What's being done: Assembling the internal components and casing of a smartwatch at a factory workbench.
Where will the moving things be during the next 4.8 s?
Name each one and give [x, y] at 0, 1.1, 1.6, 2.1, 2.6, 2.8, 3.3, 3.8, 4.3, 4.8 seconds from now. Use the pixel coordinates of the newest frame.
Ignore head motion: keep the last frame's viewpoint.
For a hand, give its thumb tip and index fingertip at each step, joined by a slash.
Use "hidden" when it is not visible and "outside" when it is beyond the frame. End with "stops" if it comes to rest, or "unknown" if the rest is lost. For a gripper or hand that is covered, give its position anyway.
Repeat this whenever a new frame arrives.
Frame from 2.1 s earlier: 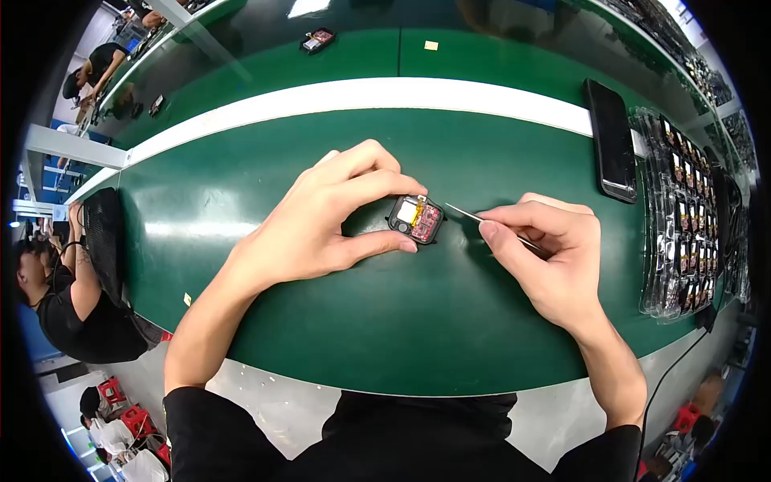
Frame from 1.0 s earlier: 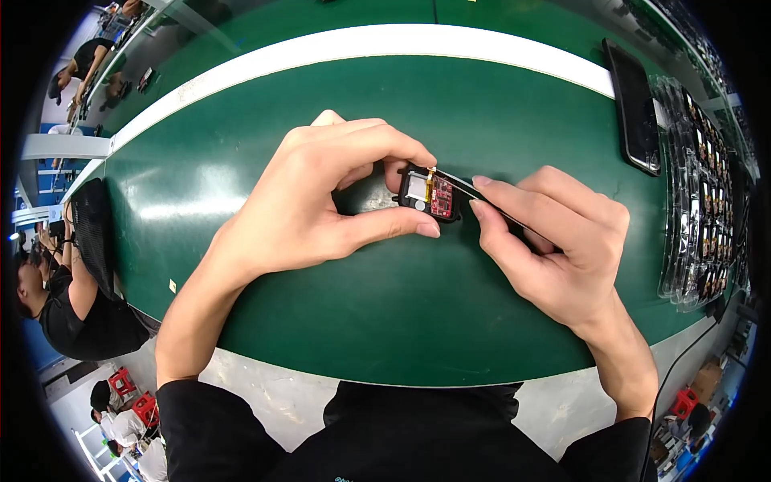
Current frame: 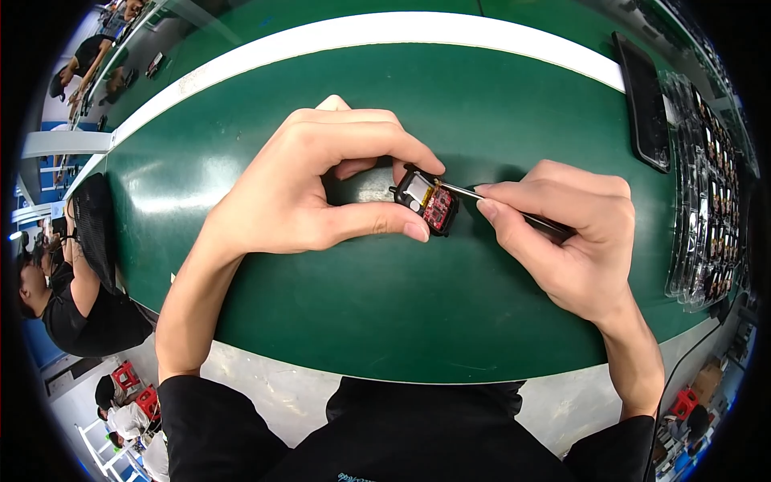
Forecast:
metal tweezers: [506, 208] [495, 204] [568, 255] [701, 296] hidden hidden hidden hidden hidden hidden
open smartwatch case with red circuit board: [426, 200] [431, 195] [566, 253] [704, 289] stops
open smartwatch case with red circuit board: outside outside outside outside [378, 71] [356, 72] [342, 68] [385, 87] [433, 108] [447, 117]
black plastic compartment tray: hidden hidden [554, 309] [554, 309] [554, 309] [554, 309] [547, 314] [585, 345] hidden hidden
left hand: [401, 244]/[425, 174] [416, 236]/[441, 165] [405, 105]/[416, 54] outside [381, 89]/[406, 43] [367, 89]/[389, 47] [358, 87]/[375, 45] [398, 106]/[417, 61] [437, 127]/[454, 82] [443, 141]/[461, 95]
right hand: [494, 209]/[487, 192] [463, 219]/[473, 173] [533, 277]/[566, 227] [688, 285]/[708, 279] [549, 313]/[543, 324] [535, 325]/[531, 335] [527, 319]/[526, 329] [578, 384]/[578, 385] unknown

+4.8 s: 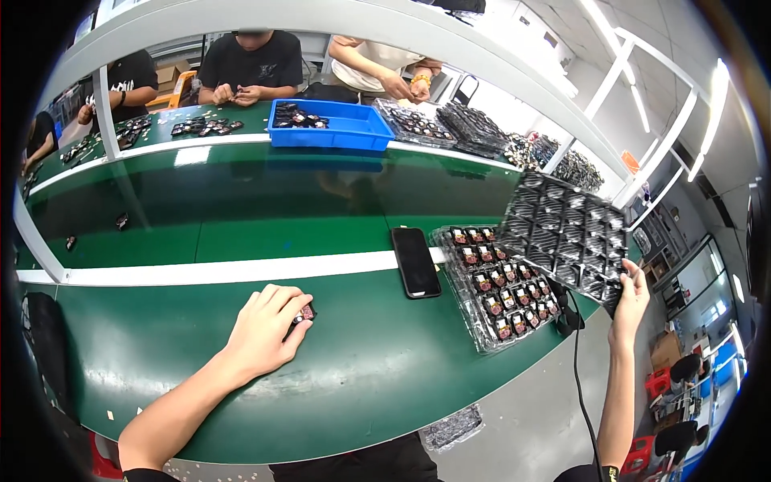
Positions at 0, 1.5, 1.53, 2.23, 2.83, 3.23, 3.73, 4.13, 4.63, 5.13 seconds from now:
metal tweezers: hidden [486, 425] [479, 421] [347, 317] [345, 322] [344, 320] [340, 320] [341, 321] [341, 323] [335, 319]
open smartwatch case with red circuit board: [304, 313] [306, 309] [308, 308] [314, 326] [311, 331] [309, 324] stops
black plastic compartment tray: [563, 236] [508, 273] stops
left hand: [303, 326]/[308, 301] [309, 330]/[295, 297] [310, 329]/[295, 298] [311, 343]/[310, 314] [304, 348]/[304, 313] [304, 341]/[305, 307] [300, 340]/[302, 308] [292, 346]/[301, 314] stops
right hand: [623, 275]/[622, 261] [489, 425]/[475, 428] [479, 418]/[464, 419] [337, 317]/[333, 314] [339, 323]/[334, 318] [339, 323]/[333, 310] stops

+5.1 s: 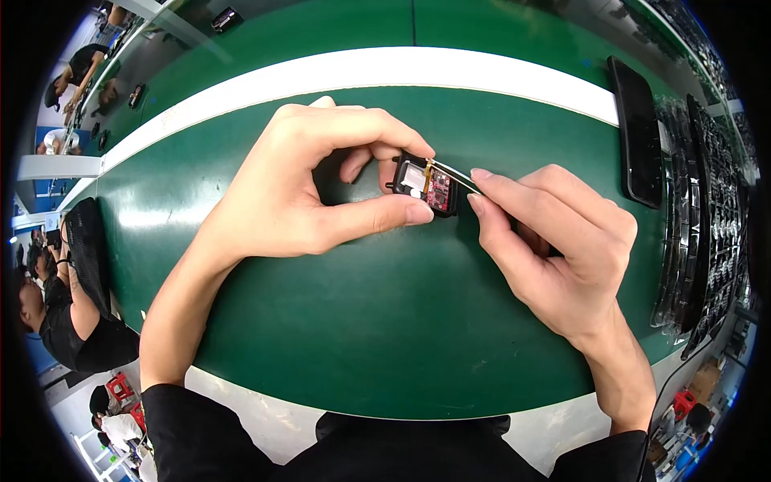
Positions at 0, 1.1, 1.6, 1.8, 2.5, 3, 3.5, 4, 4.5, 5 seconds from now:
metal tweezers: [492, 196] [497, 210] [498, 208] [498, 208] [495, 207] [499, 211] [498, 216] [497, 196] [450, 204] [745, 230]
open smartwatch case with red circuit board: [424, 186] [411, 197] [412, 196] [413, 197] [411, 197] [413, 198] [413, 196] [417, 198] [425, 201] [744, 205]
left hand: [395, 218]/[421, 157] [377, 233]/[413, 169] [383, 231]/[418, 168] [388, 230]/[419, 174] [387, 232]/[417, 171] [390, 228]/[416, 174] [388, 229]/[422, 172] [408, 238]/[437, 174] [384, 223]/[443, 145] [378, 216]/[413, 162]
right hand: [490, 198]/[482, 175] [481, 212]/[474, 190] unknown

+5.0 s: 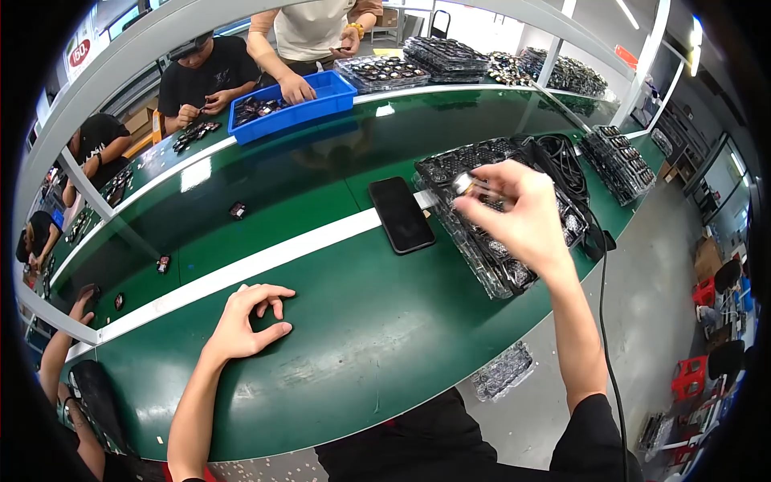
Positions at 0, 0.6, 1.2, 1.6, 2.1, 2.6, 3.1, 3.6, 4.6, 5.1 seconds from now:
metal tweezers: [488, 190] [537, 189] [484, 228] [403, 309] [342, 274] [339, 286] [350, 308] [345, 308] [337, 309] [344, 312]
open smartwatch case with red circuit board: [465, 184] [521, 198] [516, 200] [516, 200] [516, 200] hidden hidden hidden hidden hidden
open smartwatch case with red circuit board: [237, 211] [237, 211] [263, 200] [265, 201] [302, 309] [307, 309] [314, 320] [312, 319] [309, 322] [307, 327]
left hand: [287, 333]/[292, 300] [275, 266]/[268, 238] [261, 212]/[257, 191] [274, 208]/[268, 190] [305, 327]/[289, 275] [313, 332]/[290, 295] [315, 343]/[310, 305] [311, 344]/[307, 306] [304, 345]/[301, 307] [304, 352]/[305, 314]
right hand: [463, 204]/[476, 178] [523, 189]/[533, 182] [470, 237]/[478, 216] [384, 325]/[385, 300] [336, 282]/[332, 281] [337, 292]/[328, 284] [345, 310]/[340, 305] [339, 311]/[334, 305] [338, 313]/[325, 304] [339, 315]/[329, 309]

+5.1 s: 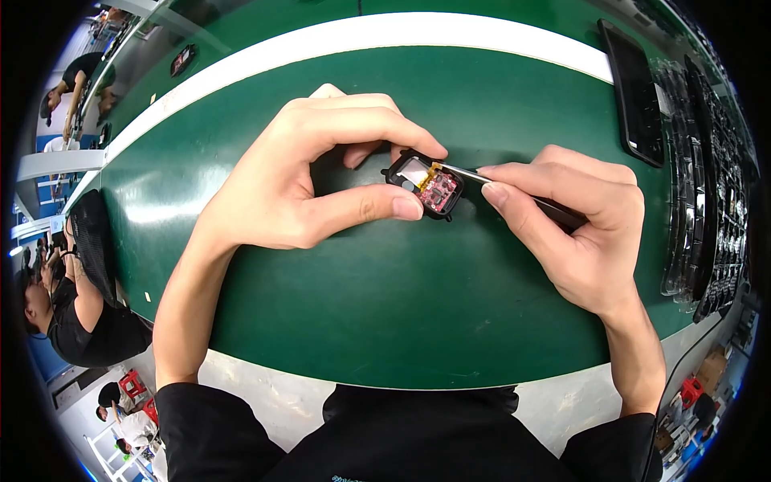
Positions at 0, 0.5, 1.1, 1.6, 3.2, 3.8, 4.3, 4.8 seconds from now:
metal tweezers: [512, 192] [514, 190] [498, 192] [500, 195] [505, 211] [499, 210] [527, 172] [468, 178]
open smartwatch case with red circuit board: [425, 184] [427, 184] [430, 183] [422, 188] [422, 203] [427, 198] [439, 188] [441, 187]
left hand: [401, 232]/[429, 158] [402, 228]/[429, 155] [410, 225]/[431, 152] [386, 230]/[418, 156] [398, 241]/[423, 179] [407, 235]/[428, 178] [418, 224]/[452, 161] [390, 212]/[450, 132]
right hand: [497, 191]/[486, 172] [501, 193]/[495, 166] [502, 194]/[490, 167] [495, 199]/[486, 180] [495, 208]/[482, 191] [499, 213]/[491, 198] [523, 182]/[520, 162] [442, 217]/[462, 168]

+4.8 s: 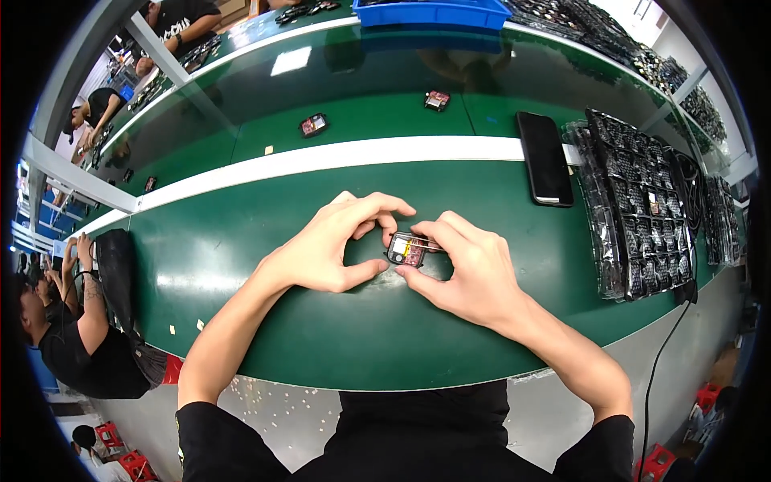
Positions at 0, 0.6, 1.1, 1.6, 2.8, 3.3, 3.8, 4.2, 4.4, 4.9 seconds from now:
metal tweezers: [424, 242] [650, 173] [609, 144] [473, 122] [519, 228] [500, 226] [504, 266] [683, 149] [667, 148] [584, 196]
open smartwatch case with red circuit board: [407, 249] [623, 187] [537, 135] [477, 110] [529, 211] [513, 230] [518, 285] [674, 151] [661, 151] [665, 147]
open smartwatch case with red circuit board: [436, 100] [436, 100] [453, 105] [457, 105] [387, 99] [397, 191] [393, 200] [423, 245] [416, 246] [421, 263]
left hand: [376, 269]/[411, 214] [450, 115]/[434, 84] [472, 108]/[464, 89] [464, 114]/[473, 93] [398, 103]/[393, 92] [407, 198]/[414, 179] [397, 216]/[410, 184] [421, 265]/[444, 231] [414, 270]/[426, 229] [413, 287]/[425, 243]
right hand: [409, 269]/[419, 236] [622, 185]/[637, 179] [598, 148]/[603, 149] [466, 143]/[481, 121] [516, 227]/[532, 206] [492, 240]/[504, 223] [490, 293]/[499, 253] [665, 146]/[673, 153] [652, 146]/[663, 153] [584, 212]/[569, 192]

